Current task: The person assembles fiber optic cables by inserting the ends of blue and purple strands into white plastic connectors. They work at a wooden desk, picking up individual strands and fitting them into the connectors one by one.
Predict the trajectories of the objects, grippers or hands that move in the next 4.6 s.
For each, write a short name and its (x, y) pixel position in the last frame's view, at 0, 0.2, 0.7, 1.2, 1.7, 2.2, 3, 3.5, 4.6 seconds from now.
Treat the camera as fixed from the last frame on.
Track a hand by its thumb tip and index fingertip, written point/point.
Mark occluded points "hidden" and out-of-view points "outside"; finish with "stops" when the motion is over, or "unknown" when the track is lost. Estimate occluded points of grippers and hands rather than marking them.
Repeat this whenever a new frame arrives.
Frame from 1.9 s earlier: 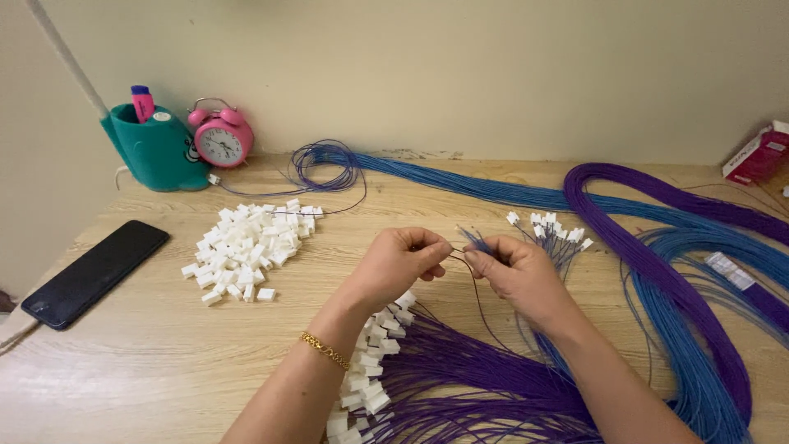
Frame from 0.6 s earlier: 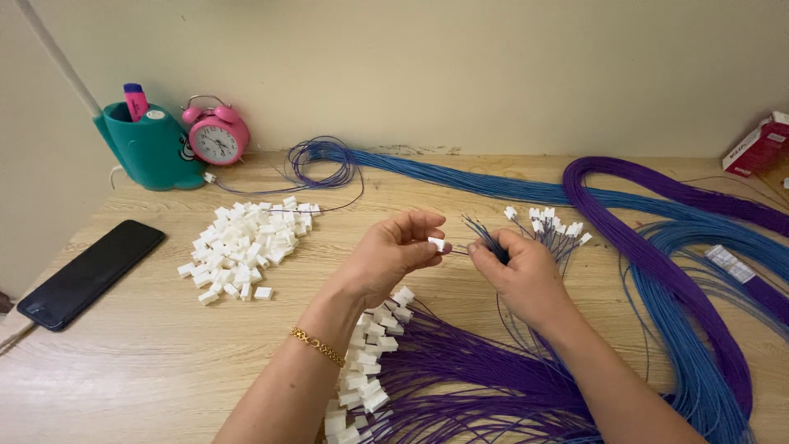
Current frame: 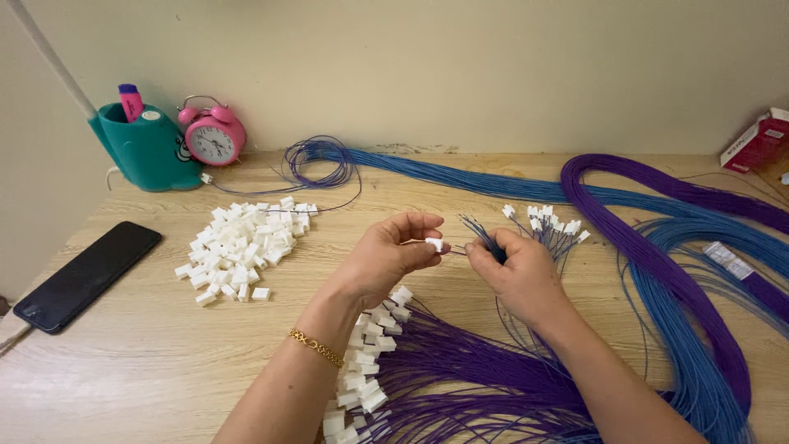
bunch of blue strands: (491, 244) (490, 244) (482, 249) (493, 238) (515, 225) (476, 238) (473, 252) (485, 243) (491, 246)
white connector with purple strand: (434, 244) (434, 244) (438, 248) (453, 240) (491, 224) stops
left hand: (435, 251)/(440, 221) (437, 250)/(441, 220) (439, 255)/(442, 226) (442, 260)/(438, 227) (413, 300)/(411, 296) (421, 279)/(434, 268) (439, 253)/(441, 247) (438, 245)/(443, 238) (431, 247)/(441, 240)
right hand: (471, 250)/(476, 254) (472, 250)/(474, 255) (464, 259)/(466, 262) (477, 244)/(477, 247) (509, 230)/(508, 234) (475, 241)/(470, 250) (462, 256)/(461, 251) (466, 241)/(466, 244) (470, 258)/(474, 256)

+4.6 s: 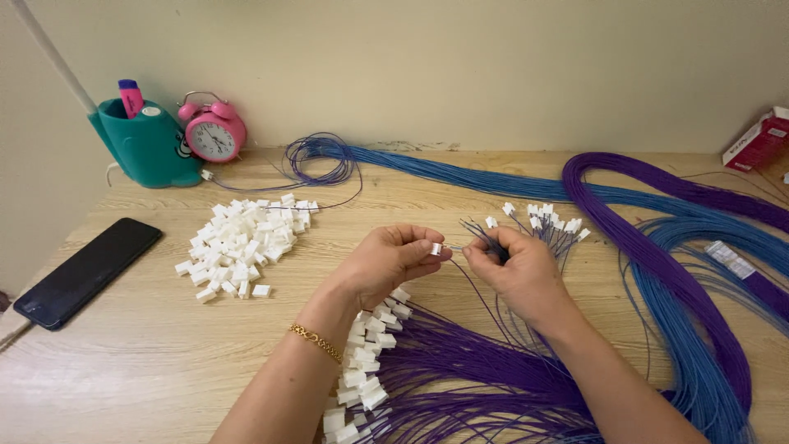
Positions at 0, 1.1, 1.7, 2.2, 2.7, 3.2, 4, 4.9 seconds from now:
bunch of blue strands: (492, 244) (486, 249) (484, 247) (485, 248) (484, 247) (481, 249) (507, 233) (478, 251)
white connector with purple strand: (436, 249) (440, 252) (441, 251) (441, 251) (442, 251) (443, 253) (461, 248) hidden
left hand: (432, 245)/(441, 238) (439, 249)/(443, 242) (440, 250)/(443, 238) (441, 249)/(441, 234) (442, 249)/(441, 235) (446, 252)/(445, 236) (408, 296)/(407, 294) (435, 246)/(439, 241)
right hand: (470, 257)/(474, 255) (464, 256)/(471, 257) (462, 259)/(467, 257) (465, 260)/(469, 259) (462, 256)/(468, 256) (458, 257)/(462, 256) (499, 237)/(504, 241) (460, 255)/(462, 265)

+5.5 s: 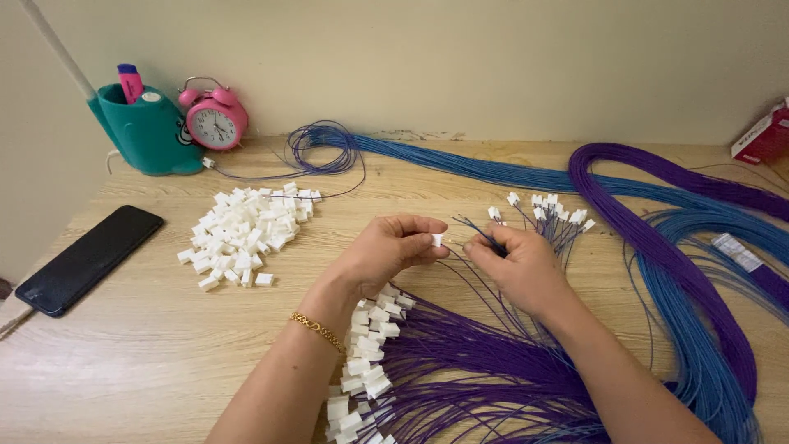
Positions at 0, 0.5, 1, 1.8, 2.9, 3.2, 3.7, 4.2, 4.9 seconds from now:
bunch of blue strands: (491, 241) (491, 240) (486, 242) (484, 227) (502, 221) (487, 224) (469, 234) (471, 230) (490, 229)
white connector with purple strand: (436, 239) (440, 242) (444, 246) (438, 253) (487, 232) (464, 237) stops
left hand: (432, 240)/(443, 229) (436, 241)/(447, 230) (441, 244)/(449, 235) (436, 252)/(440, 238) (396, 289)/(407, 285) (409, 262)/(415, 254) (440, 241)/(446, 226) (450, 242)/(449, 237) (433, 233)/(438, 208)
right hand: (474, 246)/(471, 250) (472, 251)/(472, 254) (464, 254)/(469, 256) (472, 230)/(469, 235) (493, 235)/(489, 236) (480, 228)/(473, 231) (468, 236)/(466, 246) (468, 233)/(464, 238) (477, 230)/(475, 228)

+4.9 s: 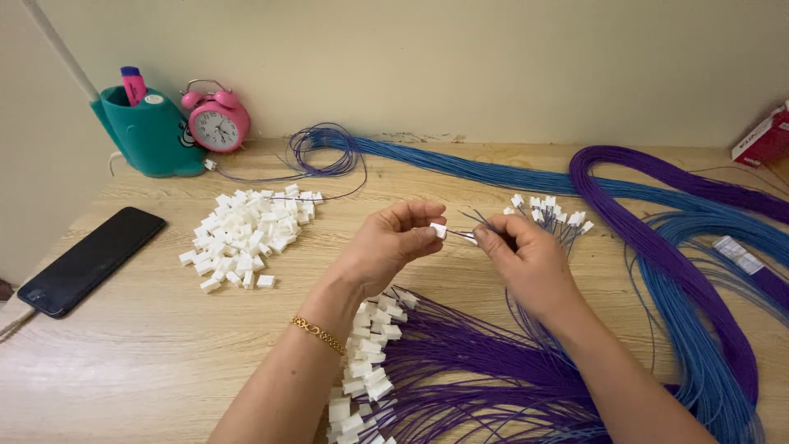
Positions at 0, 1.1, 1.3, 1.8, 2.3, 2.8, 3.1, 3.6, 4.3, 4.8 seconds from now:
bunch of blue strands: (493, 229) (497, 237) (497, 237) (497, 240) (485, 244) (491, 243) (513, 222) (476, 231) (473, 242) (488, 243)
white connector with purple strand: (439, 231) (440, 237) (441, 238) (440, 240) (445, 245) (450, 238) (478, 225) stops
left hand: (437, 234)/(441, 209) (436, 223)/(447, 229) (436, 225)/(448, 229) (436, 225)/(447, 231) (443, 230)/(449, 239) (435, 232)/(436, 227) (407, 277)/(404, 267) (415, 310)/(418, 297) (438, 263)/(442, 256) (439, 248)/(445, 246)
right hand: (480, 231)/(478, 229) (473, 236)/(478, 236) (471, 239)/(475, 237) (471, 244)/(476, 240) (468, 247)/(472, 242) (475, 242)/(472, 236) (512, 228)/(513, 220) (474, 237)/(467, 228) (468, 245)/(468, 244) (474, 249)/(475, 248)

